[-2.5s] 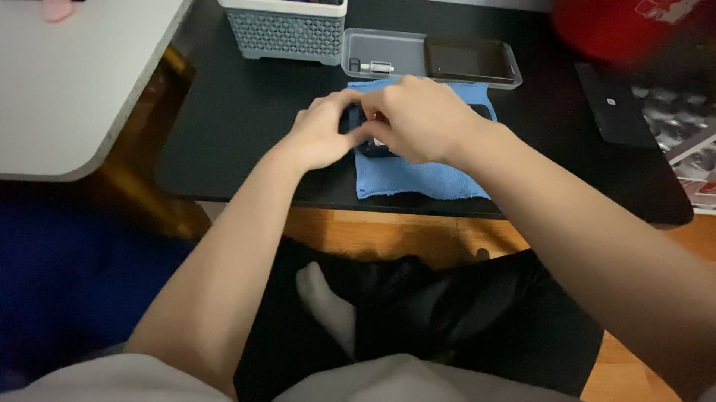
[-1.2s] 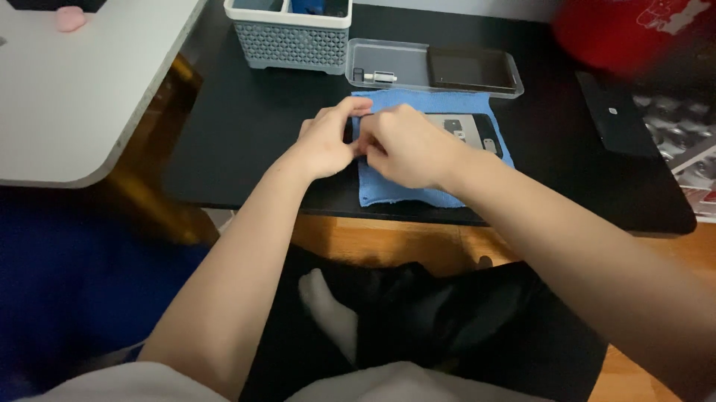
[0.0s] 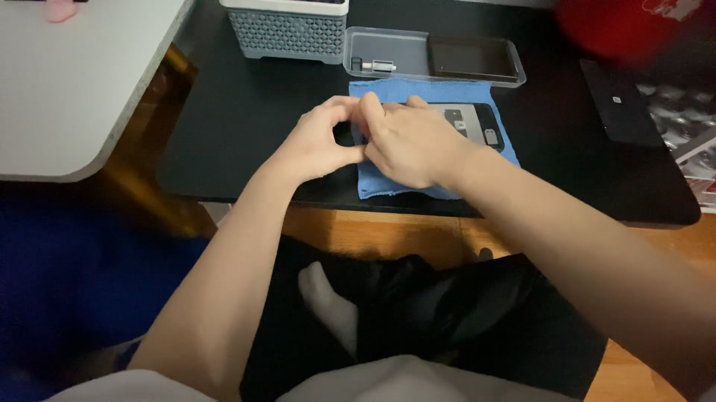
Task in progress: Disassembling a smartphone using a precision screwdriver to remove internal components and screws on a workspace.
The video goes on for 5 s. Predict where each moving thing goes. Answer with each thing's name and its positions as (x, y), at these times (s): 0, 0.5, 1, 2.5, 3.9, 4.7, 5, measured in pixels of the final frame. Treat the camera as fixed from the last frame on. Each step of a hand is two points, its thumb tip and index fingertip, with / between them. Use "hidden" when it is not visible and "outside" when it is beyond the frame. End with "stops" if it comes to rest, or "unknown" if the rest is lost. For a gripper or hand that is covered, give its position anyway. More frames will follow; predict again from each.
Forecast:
small metal precision screwdriver: hidden hidden hidden (382, 117) (400, 116) (389, 124) (388, 124)
left hand: (370, 154)/(369, 135) (376, 152)/(375, 143) (382, 155)/(376, 141) (366, 128)/(380, 113) (365, 144)/(370, 150) (374, 130)/(379, 104) (372, 133)/(372, 100)
right hand: (370, 143)/(373, 130) (359, 110)/(391, 117) (368, 121)/(384, 134) (381, 126)/(380, 126) (396, 115)/(399, 117) (381, 131)/(386, 128) (385, 128)/(385, 130)

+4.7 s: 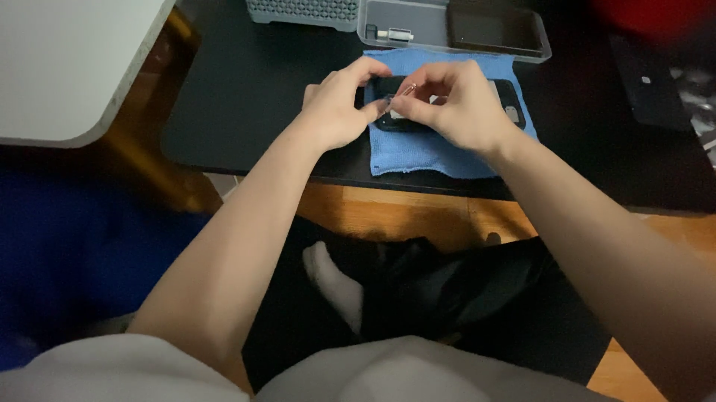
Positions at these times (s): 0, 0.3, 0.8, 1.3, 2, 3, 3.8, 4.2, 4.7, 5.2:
small metal precision screwdriver: (402, 97) (400, 98) (400, 94) (398, 94) (393, 95) hidden hidden (391, 109) (439, 93) (441, 95)
left hand: (384, 105)/(391, 76) (383, 108)/(384, 73) (385, 107)/(384, 76) (388, 107)/(385, 78) (392, 105)/(386, 81) (391, 104)/(382, 75) (382, 110)/(391, 102) (372, 126)/(383, 124) (377, 121)/(379, 125) (379, 108)/(368, 122)
right hand: (393, 105)/(398, 102) (397, 102)/(397, 104) (397, 99)/(398, 104) (392, 99)/(398, 105) (394, 106)/(391, 102) (400, 105)/(373, 81) (393, 110)/(386, 101) (395, 112)/(395, 103) (441, 90)/(448, 81) (446, 94)/(450, 80)

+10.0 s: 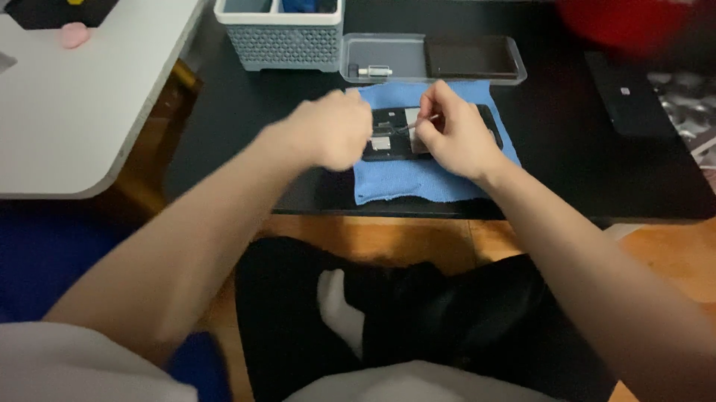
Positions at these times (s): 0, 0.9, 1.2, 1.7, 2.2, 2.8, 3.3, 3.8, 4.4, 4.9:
small metal precision screwdriver: (417, 123) (418, 125) (419, 123) (417, 125) (417, 125) (415, 124) (413, 119) (401, 131) (403, 125) (397, 127)
left hand: (356, 126)/(357, 143) (413, 51)/(407, 62) (424, 62)/(425, 74) (432, 59)/(436, 65) (431, 59)/(432, 61) (424, 66)/(422, 70) (364, 120)/(373, 110) (364, 113)/(380, 105) (373, 117)/(379, 107) (382, 119)/(379, 106)
right hand: (424, 121)/(423, 116) (420, 130)/(421, 121) (419, 131)/(421, 121) (416, 133)/(420, 124) (418, 133)/(420, 124) (415, 129)/(414, 121) (408, 117)/(408, 123) (394, 122)/(401, 135) (388, 124)/(408, 138) (383, 127)/(410, 144)

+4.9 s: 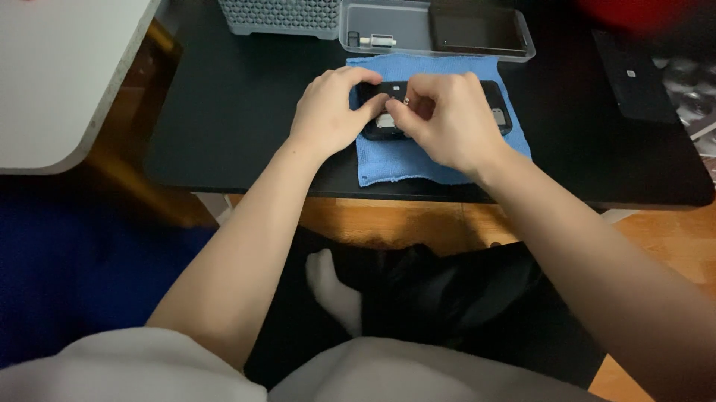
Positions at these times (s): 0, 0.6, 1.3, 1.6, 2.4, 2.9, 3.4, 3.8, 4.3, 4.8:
left hand: (386, 95)/(382, 81) (382, 96)/(379, 78) (375, 119)/(387, 98) (395, 139)/(386, 129) (403, 132)/(388, 122) (399, 124)/(389, 120) (408, 128)/(397, 113) stops
right hand: (390, 104)/(419, 123) (391, 115)/(403, 117) (399, 115)/(405, 115) (393, 111)/(401, 123) (389, 107)/(409, 117) (387, 106)/(399, 117) (396, 100)/(411, 115) (394, 106)/(408, 115) (396, 104)/(411, 115) (391, 103)/(416, 119)

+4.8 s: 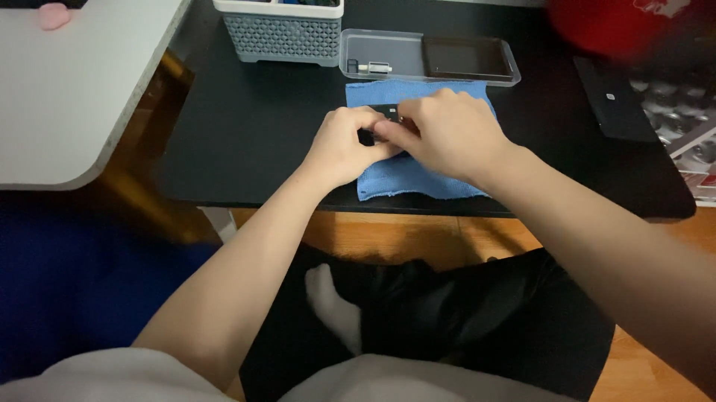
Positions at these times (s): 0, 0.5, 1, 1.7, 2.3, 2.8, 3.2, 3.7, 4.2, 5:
small metal precision screwdriver: (398, 122) (396, 122) (395, 123) (396, 128) (395, 130) (399, 126) (395, 131) (397, 130) (426, 109) (425, 111)
left hand: (402, 145)/(396, 135) (402, 146)/(399, 136) (396, 145)/(394, 138) (399, 146)/(396, 143) (395, 150)/(395, 140) (395, 149)/(393, 144) (392, 149)/(392, 138) (388, 150)/(383, 145) (384, 150)/(388, 159) (374, 172)/(383, 137)
right hand: (391, 122)/(415, 137) (395, 130)/(405, 134) (389, 131)/(404, 128) (390, 138)/(395, 134) (397, 133)/(402, 134) (395, 133)/(407, 135) (396, 138)/(399, 138) (398, 141)/(392, 139) (420, 115)/(418, 115) (418, 120)/(417, 118)

